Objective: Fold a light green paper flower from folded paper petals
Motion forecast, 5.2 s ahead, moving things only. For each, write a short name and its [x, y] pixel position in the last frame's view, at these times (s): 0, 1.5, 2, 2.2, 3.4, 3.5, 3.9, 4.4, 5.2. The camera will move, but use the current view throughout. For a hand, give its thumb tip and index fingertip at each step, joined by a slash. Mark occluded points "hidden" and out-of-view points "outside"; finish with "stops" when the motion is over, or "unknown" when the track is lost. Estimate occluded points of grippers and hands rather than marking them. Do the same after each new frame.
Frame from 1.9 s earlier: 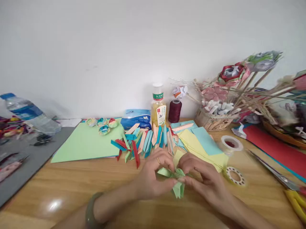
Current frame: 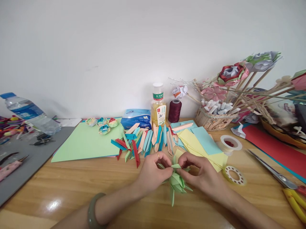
light green paper flower: [177, 179] [175, 154] [175, 157] [174, 159] [174, 161] [176, 164] [175, 170] [181, 174] [175, 159]
left hand: [172, 169]/[170, 168] [165, 163]/[172, 166] [165, 167]/[172, 169] [166, 167]/[171, 171] [166, 160]/[161, 159] [165, 162]/[161, 159] [166, 162]/[163, 160] [176, 167]/[179, 169] [173, 166]/[177, 147]
right hand: [177, 168]/[182, 172] [180, 163]/[182, 164] [180, 158]/[185, 167] [181, 157]/[184, 166] [195, 144]/[198, 157] [195, 141]/[193, 149] [184, 154]/[176, 156] [177, 157]/[177, 160] [180, 158]/[182, 154]

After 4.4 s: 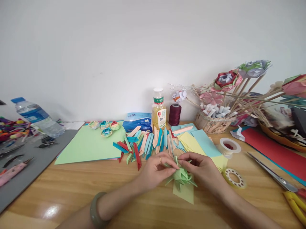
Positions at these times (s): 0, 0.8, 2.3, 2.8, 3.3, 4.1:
light green paper flower: [181, 176] [175, 161] [178, 174] [178, 176] [177, 170] [176, 174]
left hand: [176, 169]/[179, 170] [174, 168]/[177, 150] [178, 170]/[178, 160] [178, 172]/[178, 164] [179, 172]/[176, 171] [179, 172]/[174, 172]
right hand: [178, 159]/[178, 162] [180, 160]/[182, 156] [183, 166]/[178, 165] [183, 170]/[181, 173] [183, 177]/[179, 178] [184, 176]/[177, 176]

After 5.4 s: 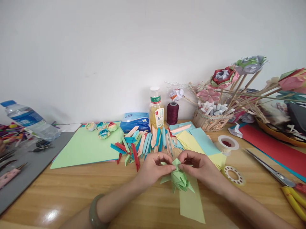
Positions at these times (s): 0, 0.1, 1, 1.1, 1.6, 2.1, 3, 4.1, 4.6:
light green paper flower: [179, 177] [179, 178] [178, 178] [178, 178] [179, 177] [176, 158] [176, 158] [176, 171] [179, 174]
left hand: [177, 168]/[173, 164] [178, 169]/[173, 165] [172, 167]/[171, 167] [171, 167]/[170, 168] [169, 158]/[173, 154] [169, 164]/[171, 167] [170, 168]/[172, 171] [165, 166]/[166, 167] [176, 165]/[175, 161]
right hand: [178, 165]/[181, 166] [179, 166]/[180, 168] [179, 165]/[180, 170] [181, 166]/[180, 169] [184, 165]/[181, 171] [191, 158]/[187, 156] [185, 158]/[190, 167] [177, 159]/[173, 157] [177, 162]/[174, 158]

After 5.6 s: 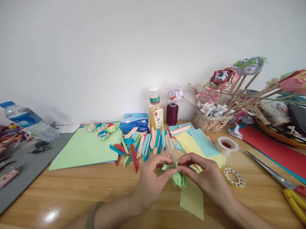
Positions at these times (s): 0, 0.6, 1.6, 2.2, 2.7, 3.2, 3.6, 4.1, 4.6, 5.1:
light green paper flower: [178, 176] [178, 176] [179, 182] [177, 181] [176, 181] [177, 181] [180, 178] [173, 159] stops
left hand: [175, 169]/[171, 164] [175, 170]/[171, 166] [179, 178]/[174, 173] [176, 171]/[173, 169] [173, 169]/[170, 168] [168, 170]/[172, 180] [174, 166]/[176, 160] [170, 166]/[174, 170] [166, 163]/[168, 164] [163, 161]/[163, 162]
right hand: [176, 165]/[180, 168] [177, 165]/[182, 170] [177, 173]/[181, 177] [175, 168]/[180, 171] [176, 167]/[180, 172] [181, 170]/[176, 173] [187, 171]/[179, 174] [177, 164]/[178, 168] [180, 158]/[184, 166] [184, 159]/[188, 168]

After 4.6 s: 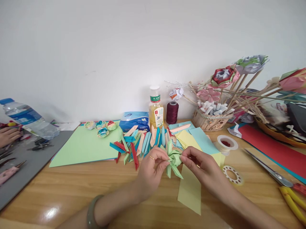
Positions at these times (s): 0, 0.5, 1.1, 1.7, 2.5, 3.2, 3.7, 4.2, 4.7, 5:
light green paper flower: [174, 159] [173, 159] [176, 162] [177, 170] [174, 172] [175, 169] [177, 184] [177, 178] [177, 179] [182, 173]
left hand: [167, 160]/[168, 162] [163, 158]/[163, 160] [160, 154]/[159, 155] [167, 158]/[170, 162] [174, 168]/[177, 164] [172, 168]/[176, 168] [177, 176]/[174, 172] [180, 169]/[172, 165] [174, 166]/[171, 169] [172, 160]/[175, 152]
right hand: [180, 155]/[183, 164] [184, 157]/[187, 166] [192, 145]/[190, 149] [177, 159]/[175, 161] [182, 167]/[178, 165] [185, 170]/[179, 169] [180, 169]/[184, 175] [178, 165]/[181, 169] [184, 166]/[181, 171] [191, 163]/[184, 167]

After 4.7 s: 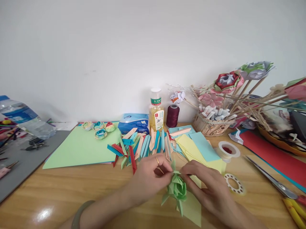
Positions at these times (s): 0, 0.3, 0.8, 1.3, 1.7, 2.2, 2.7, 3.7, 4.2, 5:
light green paper flower: [177, 188] [182, 182] [175, 159] [177, 158] [177, 161] [177, 172] [176, 179] [175, 166] [179, 175] [179, 175]
left hand: [174, 173]/[171, 176] [171, 168]/[176, 159] [169, 168]/[176, 173] [167, 165]/[173, 168] [166, 164]/[168, 166] [168, 160]/[168, 161] [170, 166]/[173, 166] [169, 154]/[164, 157] [170, 161]/[170, 163] [173, 169]/[180, 161]
right hand: [185, 174]/[181, 180] [191, 170]/[185, 176] [183, 165]/[182, 167] [184, 161]/[188, 172] [187, 160]/[191, 172] [191, 167]/[183, 159] [177, 184]/[171, 173] [188, 182]/[172, 177] [183, 163]/[177, 154] [182, 168]/[179, 163]

